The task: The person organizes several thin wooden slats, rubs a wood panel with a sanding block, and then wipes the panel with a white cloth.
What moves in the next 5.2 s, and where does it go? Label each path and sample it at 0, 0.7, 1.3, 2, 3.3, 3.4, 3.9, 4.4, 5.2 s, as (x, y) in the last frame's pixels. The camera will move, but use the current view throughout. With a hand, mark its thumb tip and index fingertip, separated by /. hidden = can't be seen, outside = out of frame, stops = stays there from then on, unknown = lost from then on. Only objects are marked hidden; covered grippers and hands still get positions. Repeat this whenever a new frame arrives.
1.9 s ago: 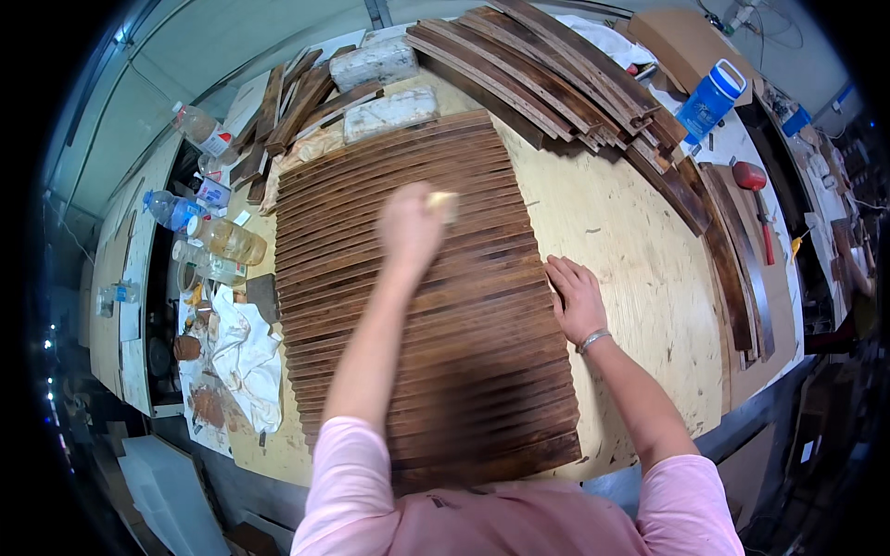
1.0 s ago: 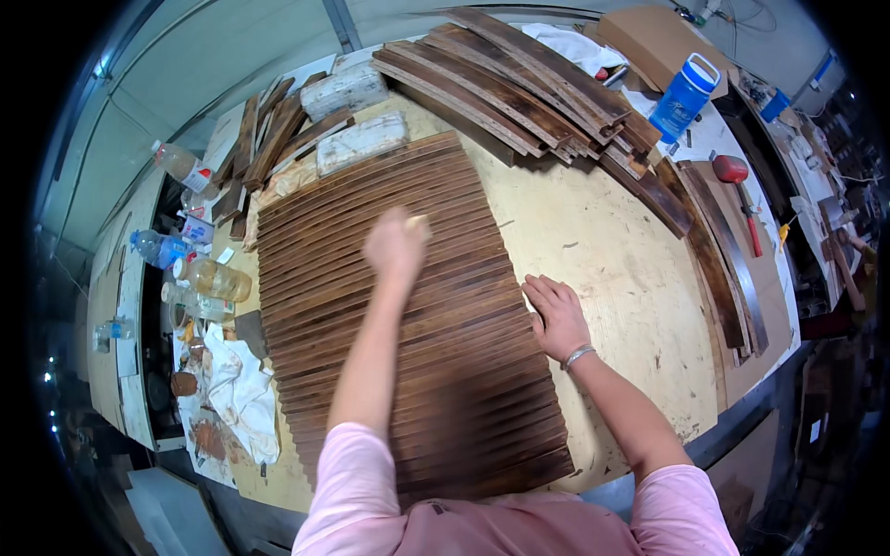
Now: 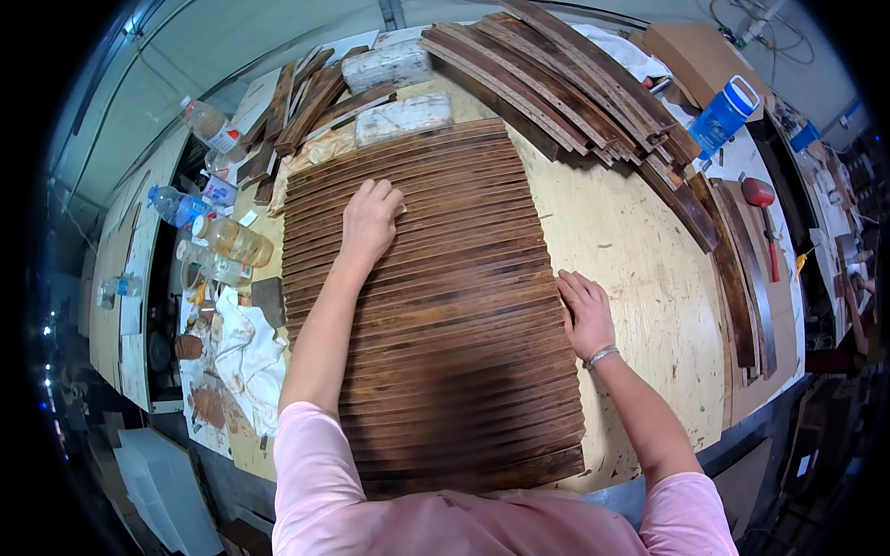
small yellow sanding sponge: (399, 207) (354, 228) (321, 244) (270, 276) (469, 246) (524, 240) (276, 302) (265, 316) (508, 204)
left hand: (398, 212)/(399, 208) (270, 262)/(262, 259) (317, 245)/(309, 243) (280, 276)/(273, 272) (466, 252)/(462, 244) (516, 243)/(513, 234) (284, 301)/(276, 295) (273, 315)/(268, 311) (500, 205)/(493, 197)

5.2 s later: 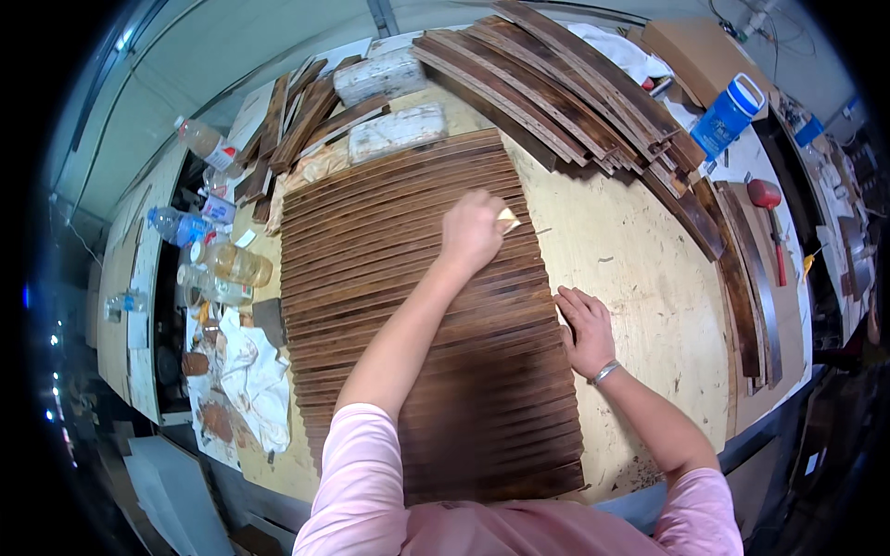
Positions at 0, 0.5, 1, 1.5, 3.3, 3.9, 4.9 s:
small yellow sanding sponge: (506, 220) (442, 162) (468, 123) (474, 138) (372, 161) (434, 141) (282, 200)
left hand: (498, 221)/(490, 213) (443, 160)/(426, 165) (470, 124)/(450, 124) (471, 138)/(453, 139) (366, 161)/(352, 168) (439, 140)/(425, 148) (288, 195)/(279, 201)
right hand: (569, 323)/(559, 295) (515, 167)/(508, 154) (504, 163)/(498, 150) (504, 163)/(496, 153) (538, 209)/(521, 190) (537, 212)/(524, 190) (544, 207)/(528, 186)

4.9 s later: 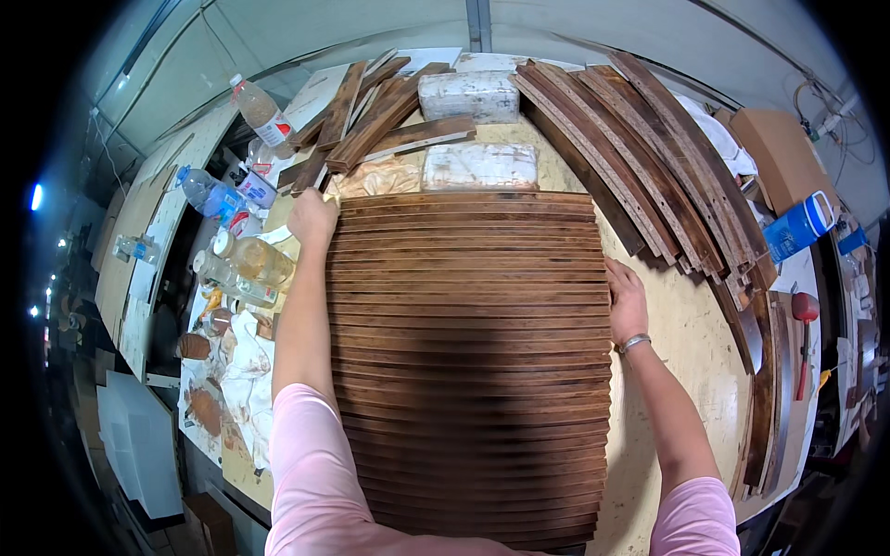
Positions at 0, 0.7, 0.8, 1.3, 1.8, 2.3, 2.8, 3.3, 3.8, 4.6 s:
small yellow sanding sponge: (331, 203) (370, 213) (340, 213) (574, 203) (577, 196) (564, 226) (550, 200) (579, 217) (306, 238) (310, 525)
left hand: (339, 200)/(327, 203) (354, 208)/(343, 212) (344, 210)/(331, 216) (572, 206)/(561, 205) (585, 197)/(567, 195) (557, 221)/(547, 216) (553, 199)/(543, 197) (575, 212)/(566, 210) (308, 232)/(306, 236) (296, 523)/(304, 524)
right hand: (613, 288)/(603, 262) (608, 286)/(600, 265) (608, 287)/(601, 268) (603, 289)/(596, 264) (602, 291)/(596, 265) (600, 290)/(593, 263) (596, 290)/(593, 264) (600, 290)/(594, 264) (601, 290)/(594, 263) outside/(483, 554)

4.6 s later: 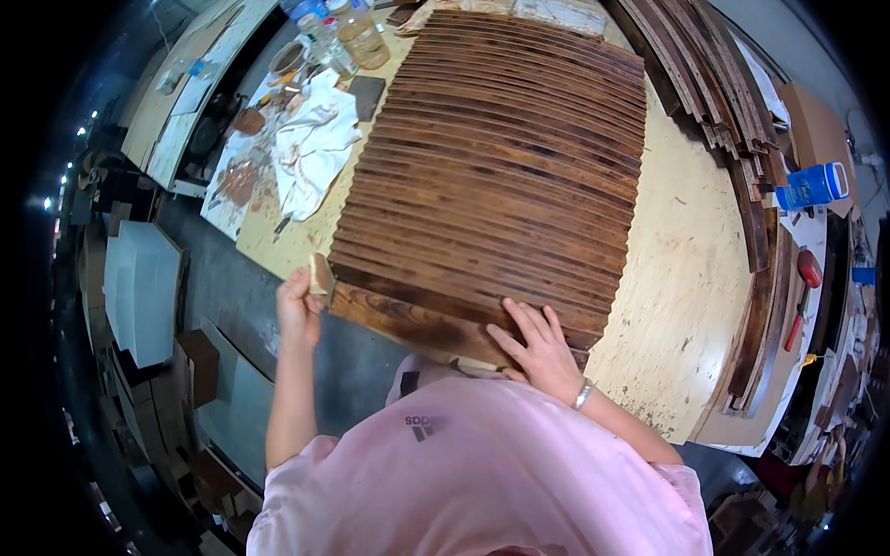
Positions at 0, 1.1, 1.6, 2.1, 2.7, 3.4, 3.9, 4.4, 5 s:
small yellow sanding sponge: (320, 274) (348, 307) (339, 308) (264, 230) (257, 171) (246, 183) (253, 187) (263, 156) (433, 124)
dark wooden slat: (452, 335) (455, 328) (441, 307) (468, 319) stops
left hand: (306, 268)/(314, 272) (333, 306)/(341, 302) (322, 308)/(330, 298) (262, 226)/(261, 227) (251, 169)/(250, 168) (237, 180)/(237, 181) (248, 184)/(246, 184) (255, 159)/(259, 152) (427, 113)/(425, 119)
right hand: (509, 371)/(493, 329) (494, 351)/(487, 327) (490, 331)/(489, 297) (500, 332)/(499, 282) (508, 344)/(517, 287) (517, 347)/(521, 287) (511, 344)/(516, 284) (501, 338)/(504, 285) (623, 233)/(651, 206)

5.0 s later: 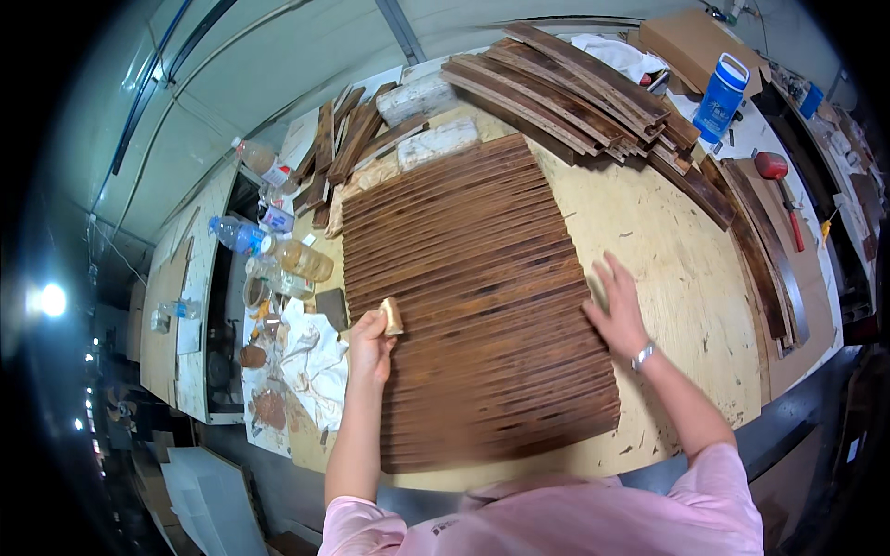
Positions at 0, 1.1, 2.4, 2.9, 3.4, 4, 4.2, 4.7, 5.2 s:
small yellow sanding sponge: (392, 317) (435, 172) (402, 205) (431, 201) (487, 169) (536, 174) (492, 185) (330, 245) (325, 247)
left hand: (382, 310)/(383, 316) (434, 167)/(423, 173) (398, 201)/(391, 202) (425, 197)/(418, 199) (485, 165)/(480, 167) (534, 168)/(524, 168) (491, 180)/(479, 185) (333, 242)/(326, 249) (328, 243)/(324, 248)
right hand: (589, 304)/(598, 265) (548, 188)/(544, 184) (559, 186)/(553, 184) (555, 191)/(550, 187) (550, 190)/(548, 187) (550, 191)/(547, 187) (552, 190)/(549, 186) stops

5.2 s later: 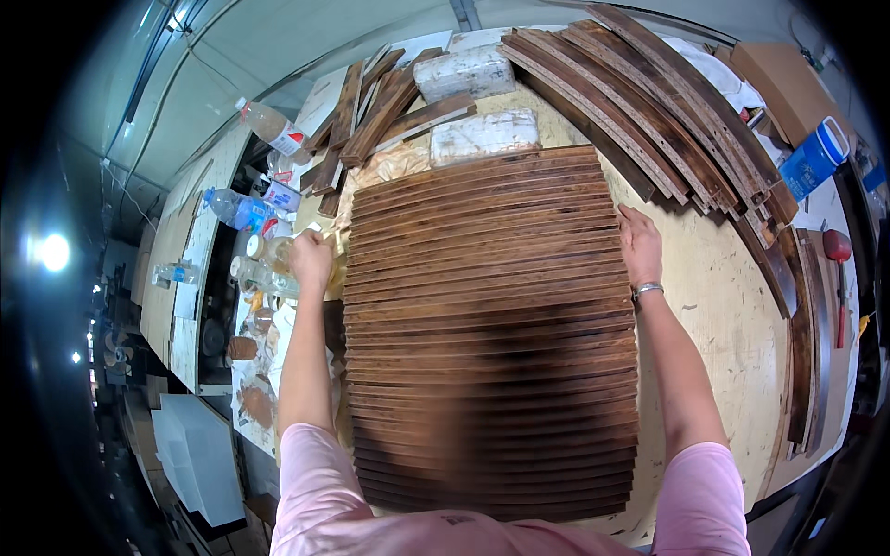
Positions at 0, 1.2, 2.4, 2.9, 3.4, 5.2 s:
small yellow sanding sponge: (330, 242) (341, 204) (410, 229) (525, 204) (452, 221) (319, 259)
left hand: (334, 237)/(328, 242) (339, 207)/(335, 209) (405, 220)/(397, 226) (519, 196)/(510, 195) (443, 213)/(436, 215) (323, 263)/(321, 265)
right hand: (624, 223)/(617, 216) (632, 224)/(624, 218) (620, 281)/(623, 253) (623, 281)/(626, 255) stops

